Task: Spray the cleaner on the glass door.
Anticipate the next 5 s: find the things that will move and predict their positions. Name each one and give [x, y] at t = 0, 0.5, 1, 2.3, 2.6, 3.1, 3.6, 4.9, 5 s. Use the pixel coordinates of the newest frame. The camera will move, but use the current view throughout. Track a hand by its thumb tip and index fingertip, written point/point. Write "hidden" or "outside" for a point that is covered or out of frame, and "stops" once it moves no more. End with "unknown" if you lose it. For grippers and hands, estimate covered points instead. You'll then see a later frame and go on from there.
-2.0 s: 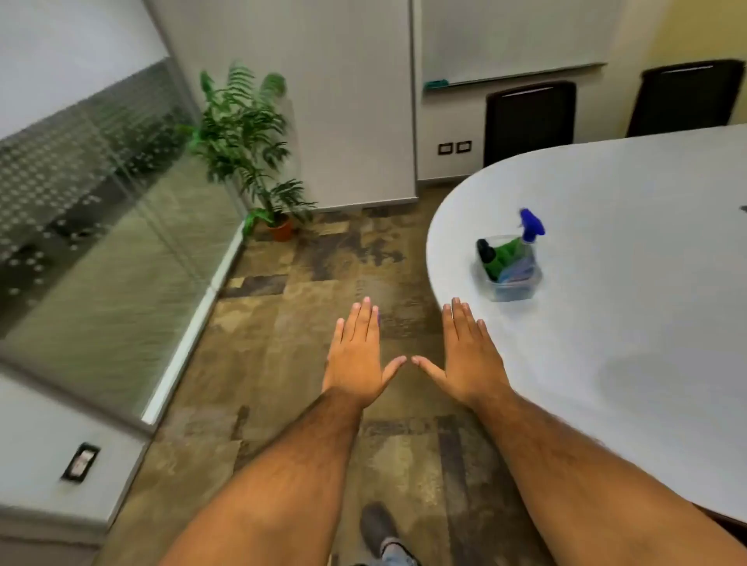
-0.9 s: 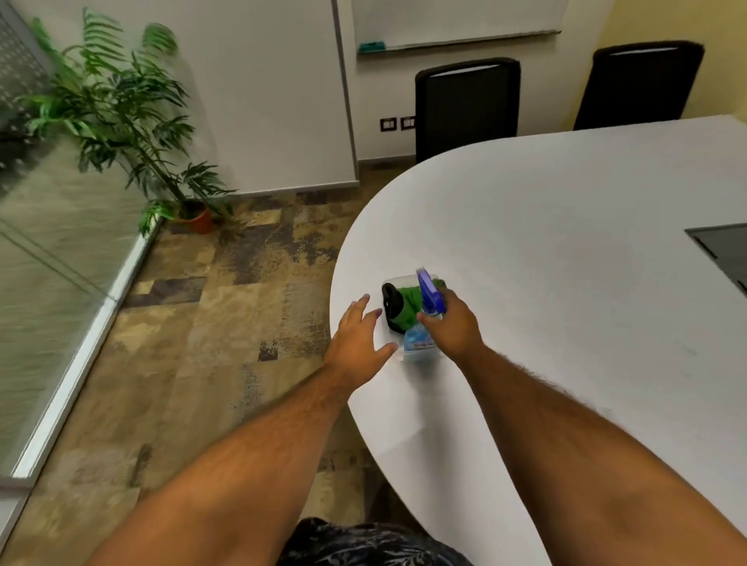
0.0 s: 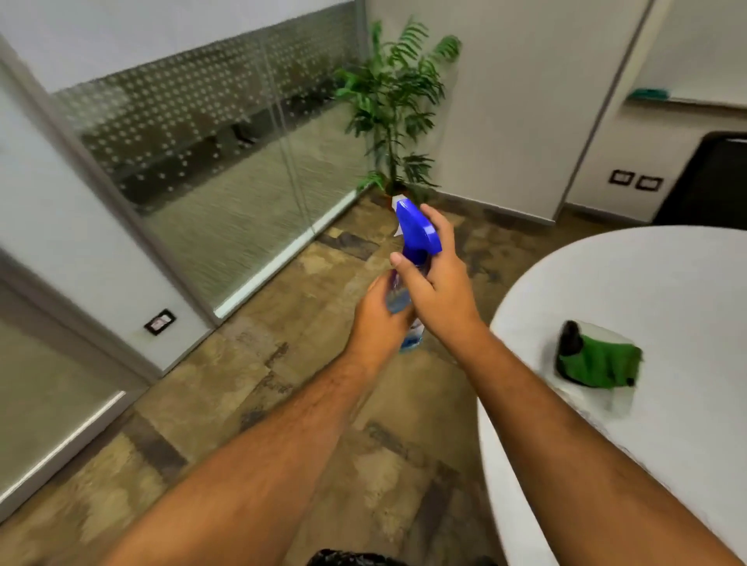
spray bottle with blue trigger: [411, 274] [30, 345] outside outside outside outside outside outside outside
left hand: [420, 299]/[415, 274] [38, 365]/[37, 338] outside outside outside outside outside outside outside
right hand: [394, 259]/[420, 211] outside outside outside outside outside outside outside outside

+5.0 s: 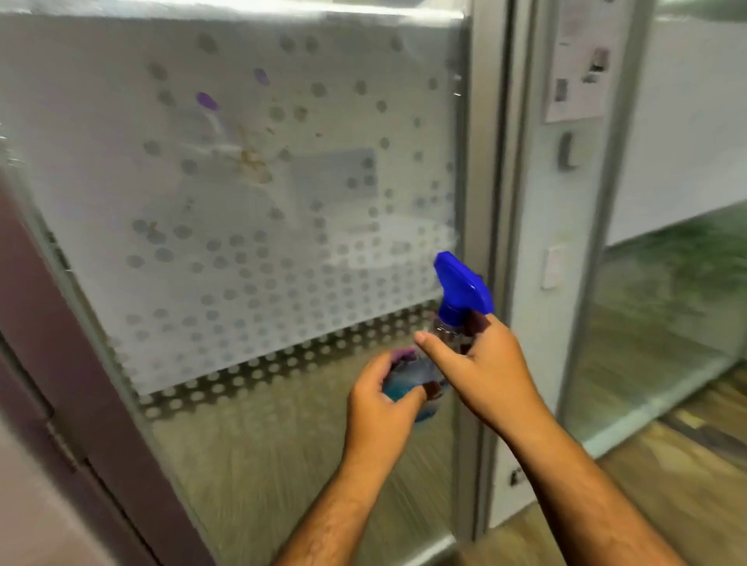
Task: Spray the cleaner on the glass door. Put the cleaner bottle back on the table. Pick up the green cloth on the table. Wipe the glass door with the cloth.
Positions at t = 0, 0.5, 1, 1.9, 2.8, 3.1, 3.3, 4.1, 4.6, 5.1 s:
spray bottle with blue trigger: [440, 342] outside outside hidden hidden hidden hidden hidden hidden hidden
left hand: [419, 395]/[419, 355] outside outside unknown
right hand: [418, 335]/[438, 326] outside unknown

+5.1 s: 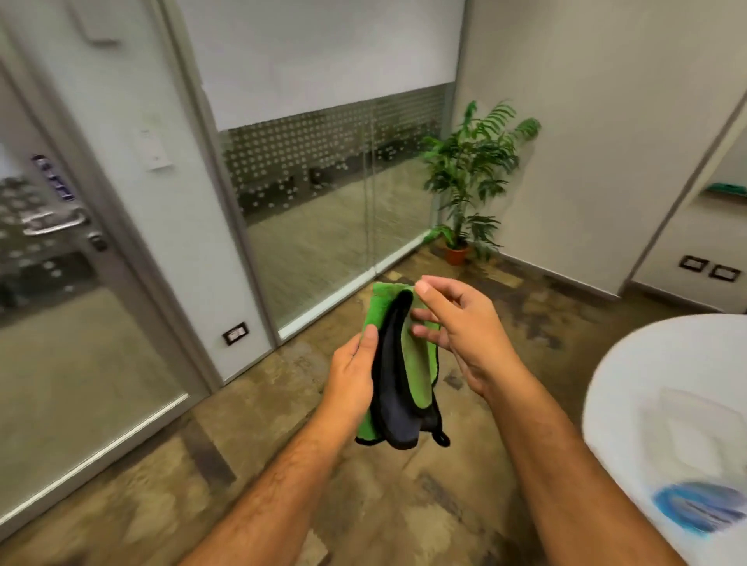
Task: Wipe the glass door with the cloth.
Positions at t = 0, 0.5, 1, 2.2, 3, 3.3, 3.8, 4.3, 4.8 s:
green cloth with black trim: [400, 364] [172, 393] [49, 327] outside outside outside outside outside outside
left hand: [366, 328]/[391, 334] [120, 340]/[148, 347] outside outside outside outside outside outside outside
right hand: [408, 290]/[409, 286] [178, 378]/[189, 322] [63, 254]/[28, 283] outside outside outside outside outside outside

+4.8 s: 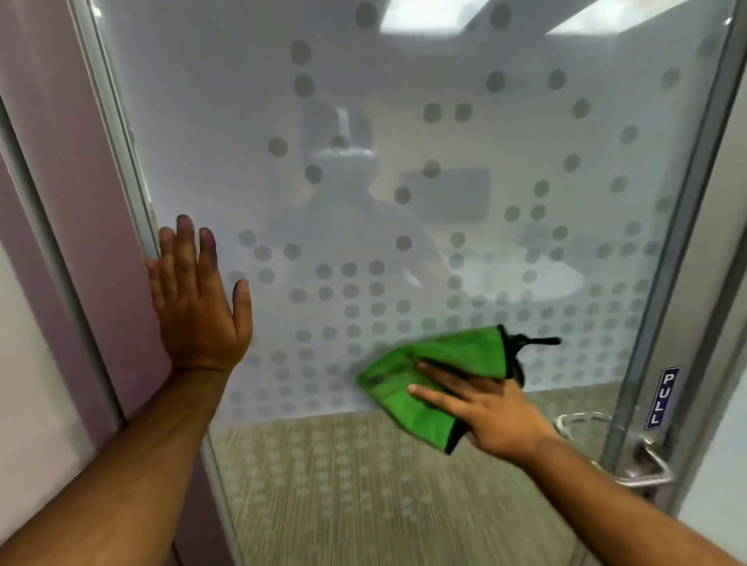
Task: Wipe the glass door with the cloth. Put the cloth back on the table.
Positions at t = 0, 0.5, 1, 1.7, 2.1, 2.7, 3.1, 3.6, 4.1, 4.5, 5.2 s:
green cloth with black trim: [441, 379] [530, 104] [337, 425] [406, 150] [407, 437] outside outside outside hidden hidden hidden
left hand: [237, 278]/[195, 231] [233, 278]/[192, 233] [222, 301]/[199, 247] [243, 323]/[211, 270] [292, 475]/[289, 413] [330, 522]/[355, 533] outside outside unknown
right hand: [476, 403]/[423, 374] [450, 168]/[466, 83] [352, 467]/[324, 455] [350, 247]/[347, 158] [382, 492]/[379, 418] [457, 554]/[423, 552] outside outside unknown

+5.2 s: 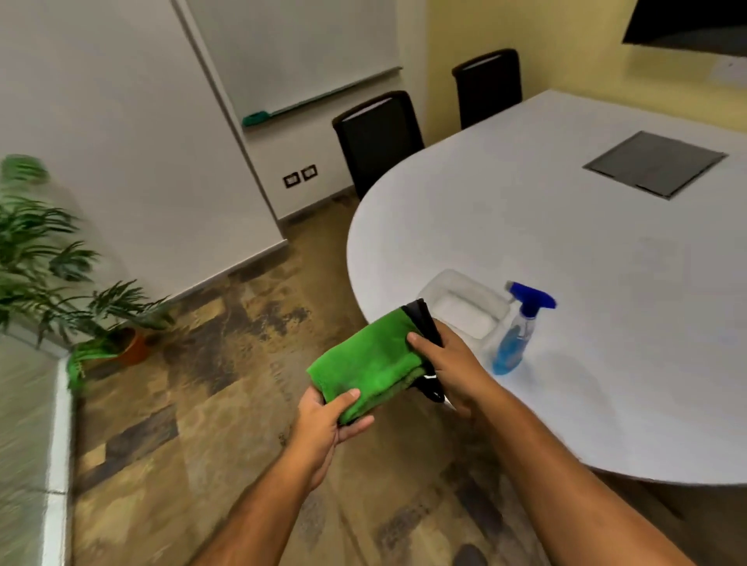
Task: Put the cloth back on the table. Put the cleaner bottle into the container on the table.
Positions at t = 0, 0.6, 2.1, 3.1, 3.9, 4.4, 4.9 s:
spray bottle with blue trigger: [519, 330] [519, 330] [519, 330] [518, 328] [522, 280] [488, 290] [489, 305]
green cloth with black trim: [376, 363] [433, 316] [450, 295] stops
left hand: [360, 392]/[349, 370] [424, 316]/[420, 312] [442, 347]/[446, 345] [533, 346]/[513, 327] [505, 358]/[488, 342] [498, 358]/[482, 343] [482, 362]/[473, 351]
right hand: [412, 337]/[408, 322] [459, 292]/[459, 277] [444, 307]/[433, 276] [526, 334]/[516, 320] [530, 291]/[519, 273] [495, 300]/[484, 281] [498, 320]/[489, 295]

